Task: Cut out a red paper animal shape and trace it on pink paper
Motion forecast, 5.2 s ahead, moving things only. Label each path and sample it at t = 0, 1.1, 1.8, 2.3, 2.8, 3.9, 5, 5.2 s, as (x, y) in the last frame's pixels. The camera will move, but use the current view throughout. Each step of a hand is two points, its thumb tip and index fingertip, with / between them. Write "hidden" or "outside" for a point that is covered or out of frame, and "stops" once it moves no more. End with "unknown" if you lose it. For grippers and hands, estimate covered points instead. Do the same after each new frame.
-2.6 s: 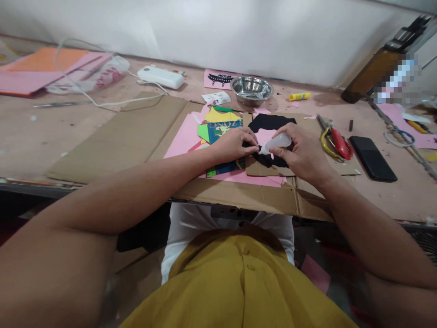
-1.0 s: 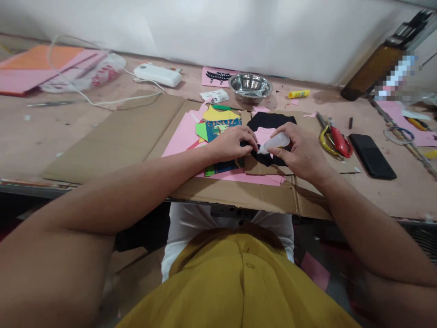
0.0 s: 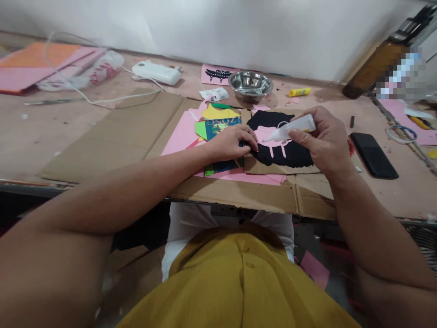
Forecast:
small white glue bottle: (294, 128) (296, 127) (297, 127) (326, 107) (335, 104) (353, 89) (209, 121) (209, 118)
left hand: (247, 148)/(257, 153) (249, 154)/(257, 156) (249, 160)/(256, 161) (251, 161)/(257, 162) (264, 168)/(274, 160) (206, 68)/(200, 63) (202, 96)/(218, 101) (202, 94)/(216, 100)
right hand: (285, 132)/(293, 126) (287, 131)/(295, 127) (288, 131)/(296, 126) (343, 103)/(324, 106) (357, 93)/(331, 102) (372, 91)/(356, 87) (226, 132)/(226, 131) (240, 124)/(235, 127)

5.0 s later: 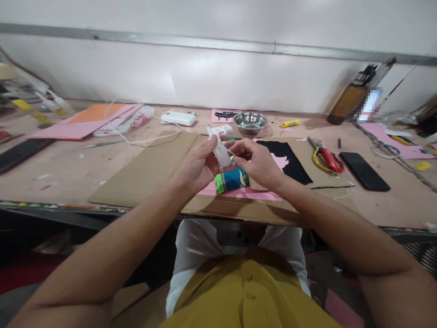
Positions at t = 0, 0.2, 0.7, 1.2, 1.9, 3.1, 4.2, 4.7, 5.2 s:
small white glue bottle: (221, 151) (220, 149) (230, 143) (234, 126) (237, 120) (227, 128) (238, 146) (237, 147) (235, 148)
left hand: (216, 136)/(227, 138) (215, 134)/(226, 137) (227, 126)/(237, 133) (242, 138)/(245, 124) (232, 115)/(246, 116) (231, 142)/(231, 127) (238, 156)/(243, 144) (235, 156)/(241, 147) (236, 157)/(241, 151)
right hand: (233, 158)/(233, 157) (243, 152)/(239, 154) (253, 138)/(255, 143) (257, 126)/(259, 124) (251, 111)/(257, 109) (247, 129)/(253, 128) (248, 136)/(252, 135) (251, 139)/(250, 140) (247, 141)/(249, 143)

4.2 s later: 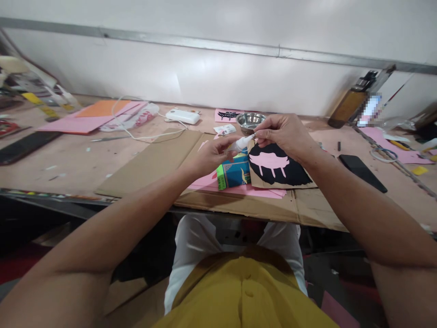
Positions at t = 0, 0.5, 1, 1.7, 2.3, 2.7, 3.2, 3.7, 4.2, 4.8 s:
small white glue bottle: (241, 144) (240, 145) (238, 146) (198, 112) (198, 116) (202, 118) stops
left hand: (241, 153)/(246, 142) (239, 153)/(244, 146) (239, 154)/(244, 149) (205, 121)/(199, 119) (210, 124)/(198, 123) (227, 128)/(229, 128) (272, 187)/(271, 164) (267, 175)/(261, 158) (267, 177)/(262, 159) (271, 176)/(267, 161)
right hand: (251, 134)/(255, 133) (254, 138)/(253, 138) (250, 140)/(252, 141) (289, 138)/(290, 137) (262, 172)/(257, 155) (260, 173)/(257, 158) (267, 168)/(265, 154) (262, 162)/(267, 146) (280, 147)/(284, 138) (284, 151)/(289, 148)

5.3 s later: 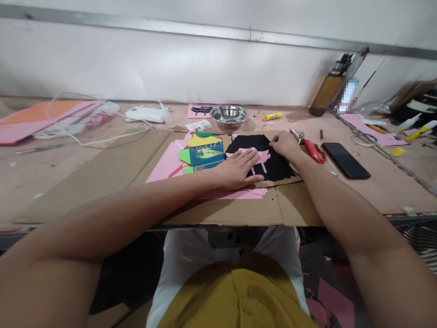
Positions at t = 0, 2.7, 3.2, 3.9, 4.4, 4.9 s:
black sheet with pink animal cutout: (258, 157) (211, 136) (207, 135) (223, 124) (232, 140) (246, 128)
right hand: (271, 145)/(271, 146) (173, 149)/(171, 152) (165, 155)/(167, 157) (247, 87)/(241, 94) (240, 126)/(242, 123) (266, 124)/(261, 127)

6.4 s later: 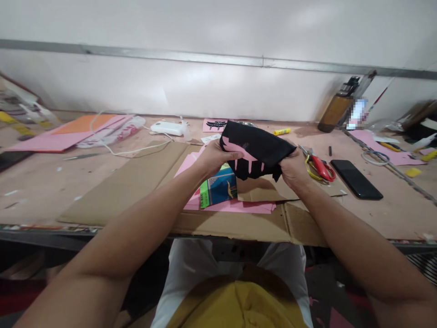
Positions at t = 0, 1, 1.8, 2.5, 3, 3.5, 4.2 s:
black sheet with pink animal cutout: (254, 151) (255, 159) (257, 157) (258, 169) (253, 163) (187, 132) (143, 138)
left hand: (246, 158)/(241, 150) (242, 153)/(240, 153) (244, 155)/(244, 153) (243, 161)/(247, 156) (241, 151)/(243, 148) (181, 126)/(181, 115) (135, 131)/(141, 121)
right hand: (268, 154)/(269, 144) (271, 156)/(268, 154) (274, 155)/(271, 154) (273, 158)/(269, 157) (264, 160)/(262, 155) (237, 189)/(239, 167) (212, 206)/(219, 189)

